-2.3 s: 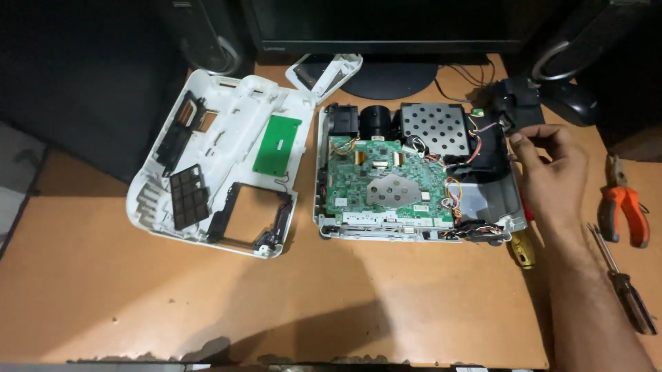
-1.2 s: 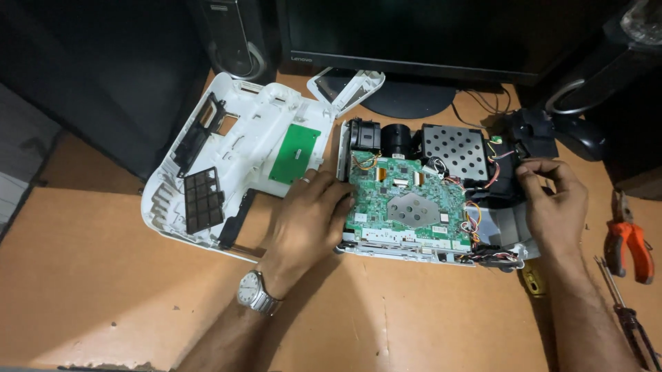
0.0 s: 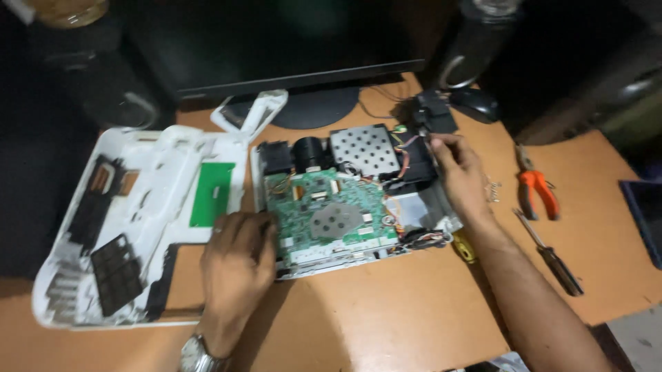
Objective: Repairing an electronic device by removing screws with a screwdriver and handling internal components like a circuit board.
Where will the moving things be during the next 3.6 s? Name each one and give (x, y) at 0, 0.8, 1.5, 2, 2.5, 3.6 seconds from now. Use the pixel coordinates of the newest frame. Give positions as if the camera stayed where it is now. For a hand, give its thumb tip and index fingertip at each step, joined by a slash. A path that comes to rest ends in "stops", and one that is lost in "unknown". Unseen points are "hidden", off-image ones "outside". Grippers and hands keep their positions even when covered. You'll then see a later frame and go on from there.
left hand: (270, 227)/(271, 219) (224, 221)/(229, 222) (116, 214)/(121, 211) (176, 222)/(143, 203) (175, 225)/(133, 202) (167, 229)/(107, 200)
right hand: (436, 143)/(433, 140) (445, 163)/(443, 161) (454, 189)/(441, 178) (445, 166)/(441, 161) (442, 168)/(436, 164) (439, 168)/(434, 164)

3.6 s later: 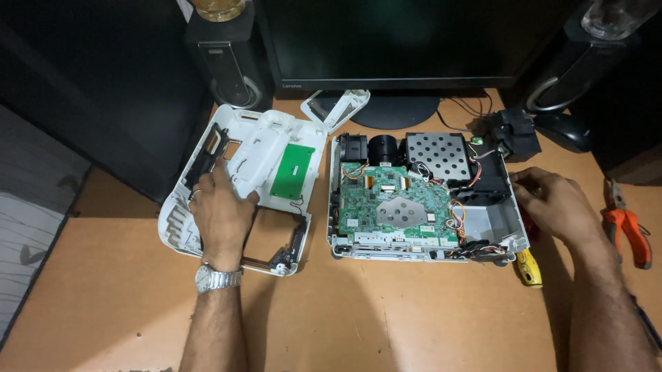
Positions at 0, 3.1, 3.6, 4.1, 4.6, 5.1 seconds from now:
long white port panel: (248, 168) (165, 285) (162, 281) (158, 275) stops
black rectangular air filter: hidden hidden (73, 278) (106, 273) stops
left hand: (255, 195)/(217, 161) (144, 297)/(168, 252) (136, 290)/(161, 251) (265, 218)/(266, 202) (306, 183)/(287, 179) (312, 186)/(283, 178)

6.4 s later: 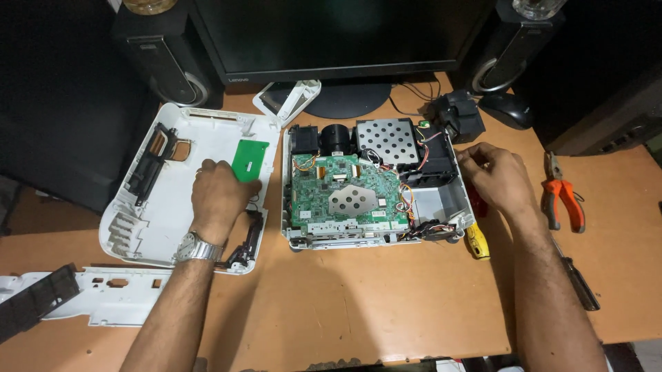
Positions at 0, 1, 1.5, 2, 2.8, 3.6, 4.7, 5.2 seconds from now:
white projector cover with green circuit board: (194, 184) (182, 188) (182, 188) (182, 188) (188, 193) (181, 191) (275, 187) (343, 186)
left hand: (262, 183)/(229, 179) (222, 196)/(201, 162) unknown
right hand: (462, 162)/(462, 158) (470, 161)/(462, 162) (468, 158)/(461, 158) (469, 158)/(464, 161) (469, 156)/(467, 162) (467, 158)/(466, 164) (487, 134)/(481, 138) (452, 158)/(443, 155)

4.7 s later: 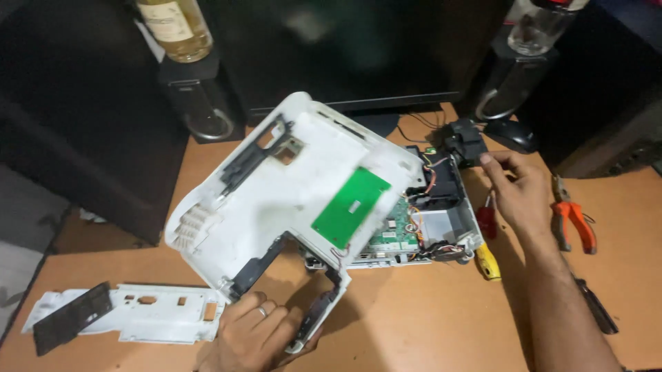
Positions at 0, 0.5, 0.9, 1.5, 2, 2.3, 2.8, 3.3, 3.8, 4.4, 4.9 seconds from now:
white projector cover with green circuit board: (292, 205) (352, 205) (353, 200) (351, 194) stops
yellow-handled screwdriver: (487, 260) (487, 260) (487, 260) (487, 260) (487, 260) (487, 260) (487, 260) (486, 266) (499, 239) (596, 183) (376, 150)
left hand: (320, 329)/(296, 315) (319, 294)/(309, 297) (306, 272)/(304, 280) (293, 265)/(304, 273) (301, 282)/(298, 264) (298, 280)/(293, 257) (295, 286)/(287, 238) (405, 288)/(397, 273) unknown
right hand: (486, 156)/(481, 160) (454, 179)/(446, 176) (447, 183)/(443, 182) (455, 184)/(452, 178) (453, 190)/(450, 185) (446, 190)/(444, 188) (487, 198)/(484, 211) (470, 261)/(490, 255) (487, 245)/(501, 262) (571, 182)/(574, 164) (363, 145)/(380, 110)

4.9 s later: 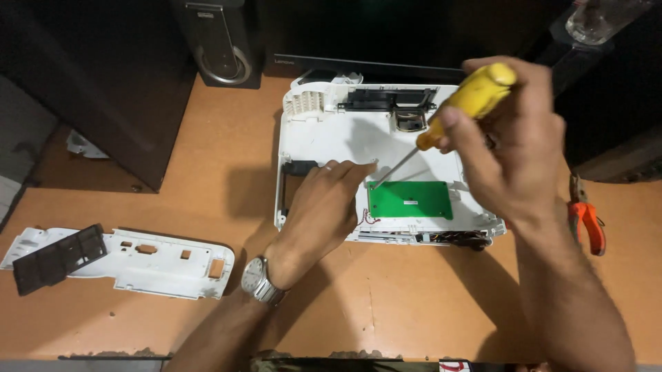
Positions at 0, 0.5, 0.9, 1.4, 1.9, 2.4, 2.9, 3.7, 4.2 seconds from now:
yellow-handled screwdriver: (452, 116) (428, 109) (411, 107) (394, 113) (404, 109) (399, 114) (390, 117) (394, 112) (409, 116)
left hand: (339, 207)/(373, 166) (378, 174)/(365, 185) (372, 177)/(364, 180) (374, 179)/(361, 183) (378, 175)/(364, 185) (377, 174)/(362, 183) (378, 174)/(363, 182) (376, 171)/(369, 179) (369, 180)/(370, 190)
right hand: (445, 107)/(475, 67) (419, 98)/(445, 61) (393, 111)/(420, 66) (390, 120)/(387, 84) (372, 98)/(392, 91) (402, 113)/(390, 106) (402, 123)/(384, 117) (368, 158)/(379, 149) (379, 158)/(384, 146)

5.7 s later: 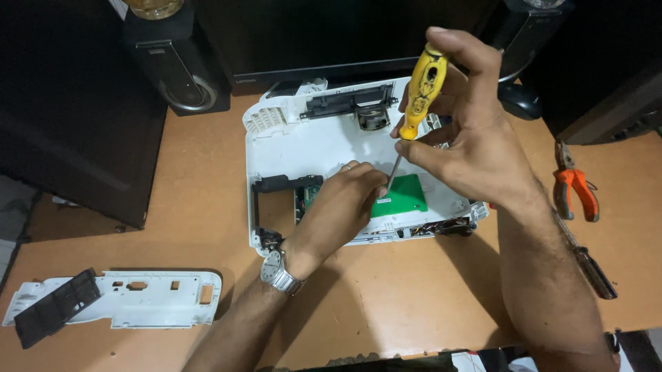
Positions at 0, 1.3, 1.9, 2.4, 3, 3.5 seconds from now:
yellow-handled screwdriver: (417, 110) (404, 129) (409, 135) (408, 132) (408, 128) (391, 116)
left hand: (380, 189)/(384, 195) (362, 201)/(376, 198) (364, 200)/(375, 201) (359, 199)/(372, 204) (380, 193)/(379, 197) (381, 183)/(386, 182)
right hand: (397, 140)/(432, 40) (386, 138)/(415, 83) (409, 125)/(414, 88) (427, 109)/(415, 77) (411, 108)/(421, 63) (377, 165)/(390, 117)

